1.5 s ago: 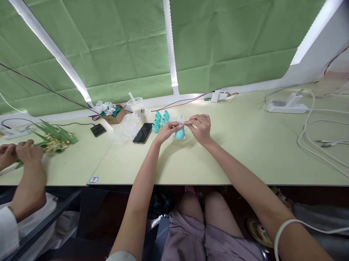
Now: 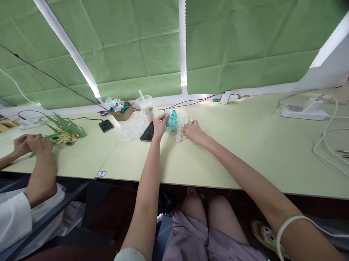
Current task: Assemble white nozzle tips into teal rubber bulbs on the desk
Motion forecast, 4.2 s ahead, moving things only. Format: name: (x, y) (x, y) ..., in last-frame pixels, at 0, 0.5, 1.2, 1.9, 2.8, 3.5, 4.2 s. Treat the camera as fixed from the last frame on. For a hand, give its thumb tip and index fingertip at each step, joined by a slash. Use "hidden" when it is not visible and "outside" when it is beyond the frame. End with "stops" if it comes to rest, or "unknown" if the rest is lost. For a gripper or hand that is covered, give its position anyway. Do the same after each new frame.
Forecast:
teal rubber bulb: hidden hidden (165, 121) (165, 123) (178, 124) (174, 125) (166, 129)
translucent white nozzle tip: hidden hidden (165, 113) (164, 115) (186, 120) (202, 112) (181, 138)
left hand: (169, 115)/(170, 115) (167, 115)/(169, 116) (167, 116)/(169, 117) (165, 117)/(166, 118) (185, 124)/(185, 122) (180, 124)/(177, 123) (169, 129)/(166, 126)
right hand: (184, 132)/(185, 135) (184, 134)/(185, 136) (184, 137)/(184, 135) (172, 124)/(174, 125) (185, 121)/(185, 120) (198, 112)/(198, 110) (179, 146)/(178, 141)

